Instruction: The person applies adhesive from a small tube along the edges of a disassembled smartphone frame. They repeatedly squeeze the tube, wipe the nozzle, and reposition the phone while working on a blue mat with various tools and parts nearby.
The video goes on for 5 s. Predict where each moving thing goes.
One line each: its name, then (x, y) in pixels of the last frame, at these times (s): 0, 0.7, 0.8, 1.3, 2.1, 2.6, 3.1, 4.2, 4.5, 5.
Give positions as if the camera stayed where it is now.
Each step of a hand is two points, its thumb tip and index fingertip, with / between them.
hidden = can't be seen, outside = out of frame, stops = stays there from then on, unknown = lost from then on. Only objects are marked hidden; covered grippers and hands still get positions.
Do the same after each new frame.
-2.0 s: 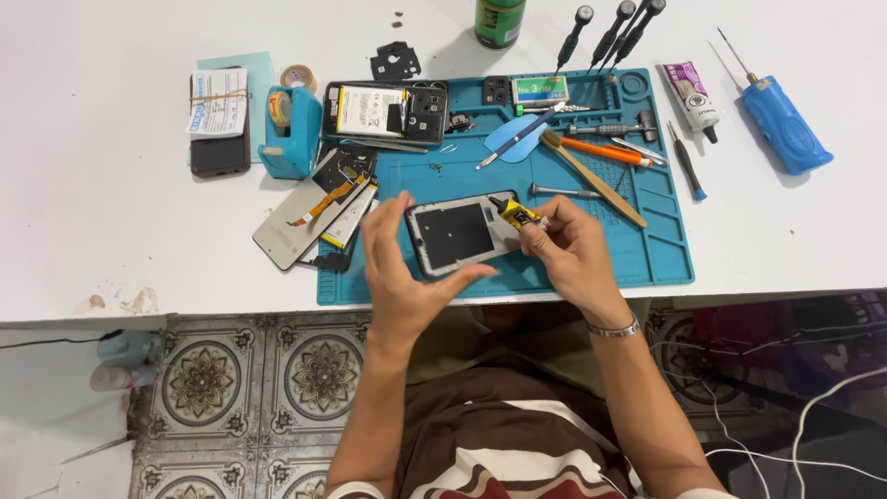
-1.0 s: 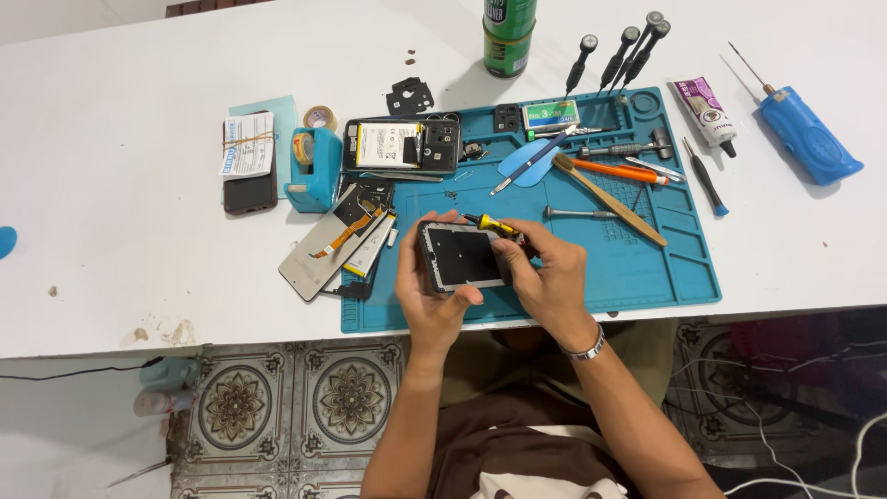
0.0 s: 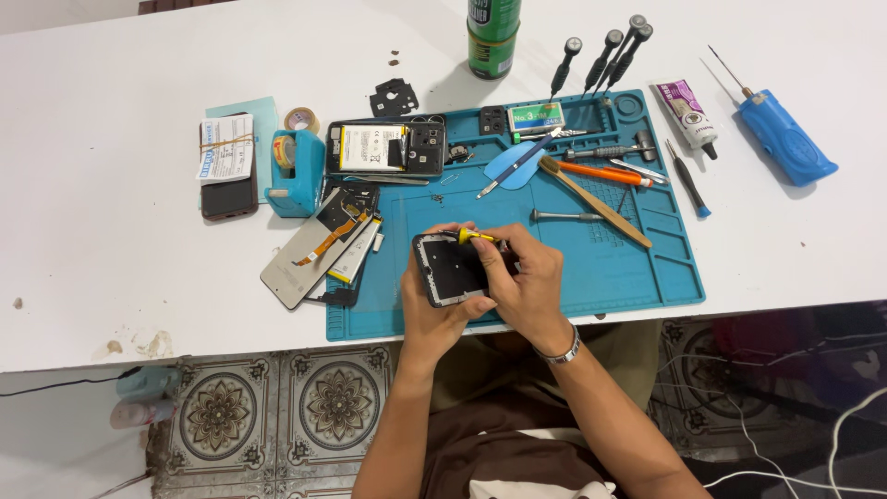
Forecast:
small yellow adhesive tube: (478, 237) (495, 237) (497, 237) (484, 239) (474, 234) (470, 232) (460, 235) stops
left hand: (489, 307)/(458, 227) (502, 303)/(458, 231) (503, 303)/(461, 230) (495, 300)/(454, 226) (482, 302)/(449, 227) (491, 303)/(459, 227) (480, 309)/(449, 231) (475, 307)/(449, 228) (471, 306)/(446, 228) (468, 304)/(444, 228)
right hand: (479, 238)/(479, 234) (495, 238)/(496, 236) (498, 237)/(498, 235) (488, 237)/(485, 232) (467, 240)/(461, 225) (467, 234)/(464, 231) (459, 238)/(456, 237) stops

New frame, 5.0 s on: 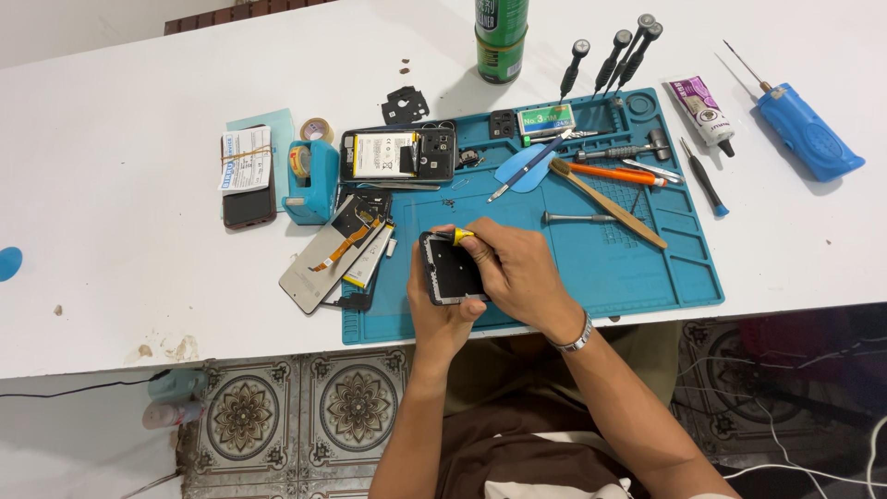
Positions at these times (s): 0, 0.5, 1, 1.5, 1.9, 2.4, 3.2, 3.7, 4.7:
black and silver smartphone frame: (462, 268) (465, 264) (468, 264) (471, 264) (469, 264) (472, 264) (478, 266) (480, 263) (471, 260)
small yellow adhesive tube: (464, 237) (470, 234) (475, 234) (480, 234) (479, 236) (482, 235) (488, 237) (489, 234) (470, 228)
right hand: (465, 239)/(468, 242) (471, 236)/(473, 240) (476, 236)/(474, 239) (481, 236)/(476, 235) (480, 237)/(477, 237) (483, 236)/(484, 239) (490, 239)/(488, 241) (490, 236)/(487, 236) (471, 230)/(467, 224)

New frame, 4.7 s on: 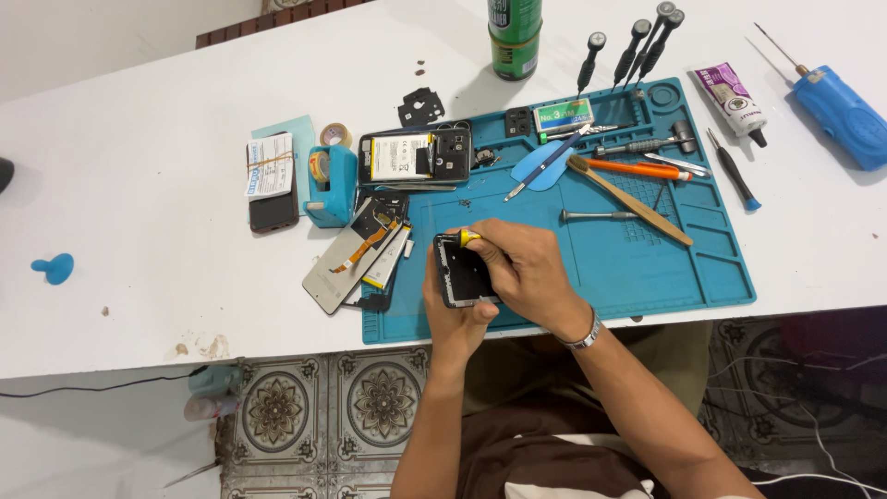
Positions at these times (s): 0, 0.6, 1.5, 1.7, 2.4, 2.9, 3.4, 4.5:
small yellow adhesive tube: (470, 237) (464, 240) (461, 239) (461, 237) (458, 238) (462, 242) (465, 242) (537, 210)
left hand: (492, 312)/(467, 235) (486, 314)/(463, 237) (480, 315)/(461, 241) (481, 316)/(461, 242) (481, 313)/(458, 236) (484, 316)/(460, 234) (487, 315)/(463, 234) (432, 309)/(449, 234)
right hand: (471, 239)/(467, 233) (466, 242)/(465, 237) (460, 241)/(461, 237) (459, 242)/(461, 237) (459, 246)/(467, 238) (463, 250)/(472, 244) (466, 250)/(475, 245) (524, 206)/(544, 208)

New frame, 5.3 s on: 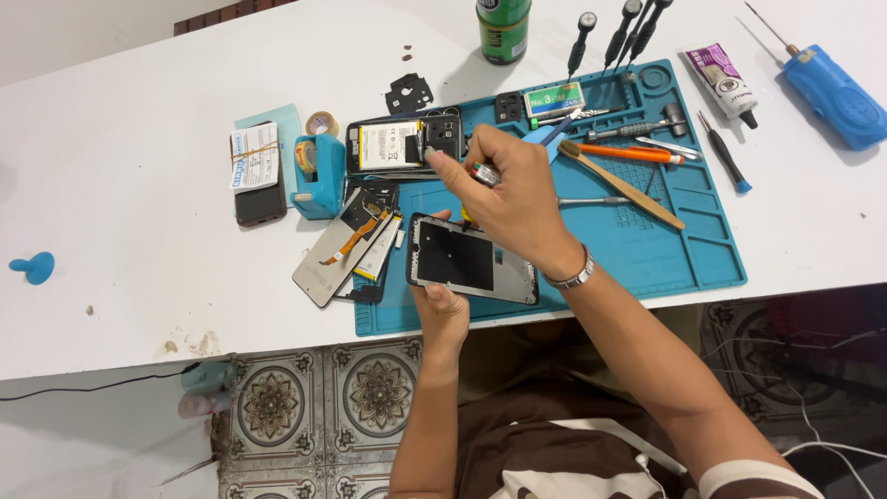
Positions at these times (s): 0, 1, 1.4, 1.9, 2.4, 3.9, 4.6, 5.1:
black and silver smartphone frame: (473, 259) (472, 262) (472, 282) (475, 294) (476, 293) (472, 291) (472, 287) (479, 268)
small yellow adhesive tube: (481, 183) (497, 191) (487, 195) hidden hidden hidden hidden (632, 179)
left hand: (430, 293)/(447, 222) (428, 294)/(449, 219) (402, 285)/(462, 232) (400, 277)/(465, 238) (403, 279)/(464, 239) (396, 276)/(453, 236) (394, 273)/(449, 231) (464, 298)/(435, 238)
right hand: (436, 162)/(479, 181) (487, 132)/(506, 171) (476, 122)/(505, 180) (480, 130)/(504, 185) (482, 140)/(507, 193) (460, 136)/(495, 190) (449, 140)/(486, 196) (626, 190)/(641, 145)

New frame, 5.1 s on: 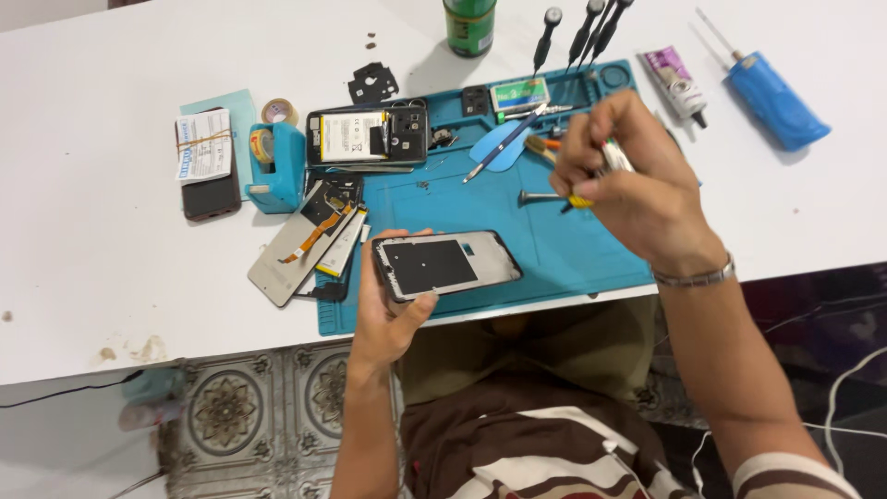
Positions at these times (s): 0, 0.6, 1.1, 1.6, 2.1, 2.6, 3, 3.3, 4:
black and silver smartphone frame: (446, 263) (465, 260) stops
small yellow adhesive tube: (599, 177) (592, 252) (489, 360) (476, 404) (485, 384) (481, 343) (468, 338) (471, 334) (474, 329)
left hand: (434, 293)/(404, 233) (456, 323)/(403, 258) (526, 374)/(508, 339) (508, 415)/(491, 388) (504, 372)/(494, 351) (481, 345)/(494, 320) (470, 340)/(489, 310) (482, 336)/(489, 305) (495, 330)/(490, 297)
right hand: (592, 187)/(607, 145) (600, 234)/(604, 214) (497, 349)/(485, 313) (500, 410)/(503, 385) (506, 391)/(507, 371) (509, 349)/(515, 338) (529, 325)/(537, 323) (522, 331)/(509, 317) (521, 313)/(521, 302)

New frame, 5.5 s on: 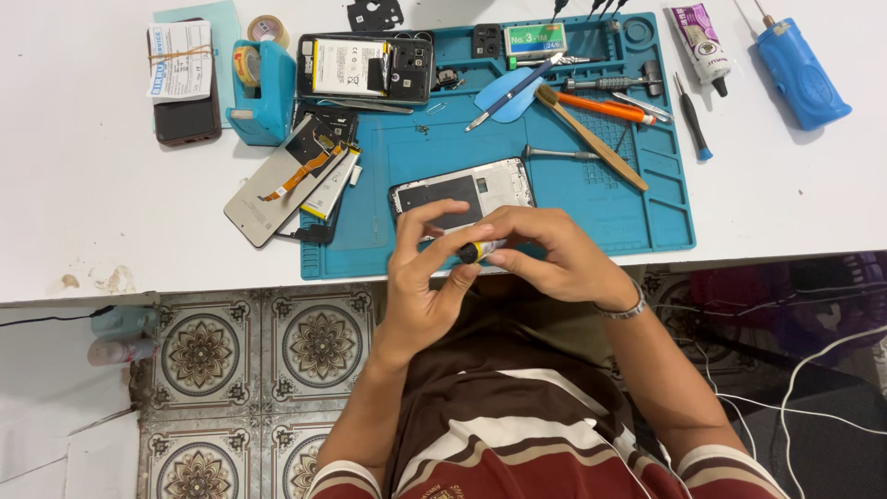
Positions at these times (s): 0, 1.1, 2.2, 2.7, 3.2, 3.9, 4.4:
black and silver smartphone frame: (462, 197) (451, 205) (446, 208) (447, 206) (445, 207) (430, 223) (429, 221)
small yellow adhesive tube: (484, 247) (474, 166) (448, 163) (449, 162) (446, 163) (440, 171) (437, 175)
left hand: (485, 264)/(484, 222) (480, 241)/(414, 152) (467, 244)/(406, 147) (469, 243)/(408, 146) stops
right hand: (497, 257)/(487, 244) (463, 171)/(453, 158) (439, 166)/(432, 151) (440, 165)/(433, 150) (434, 165)/(427, 150) (416, 172)/(419, 159) (416, 168)/(439, 177)

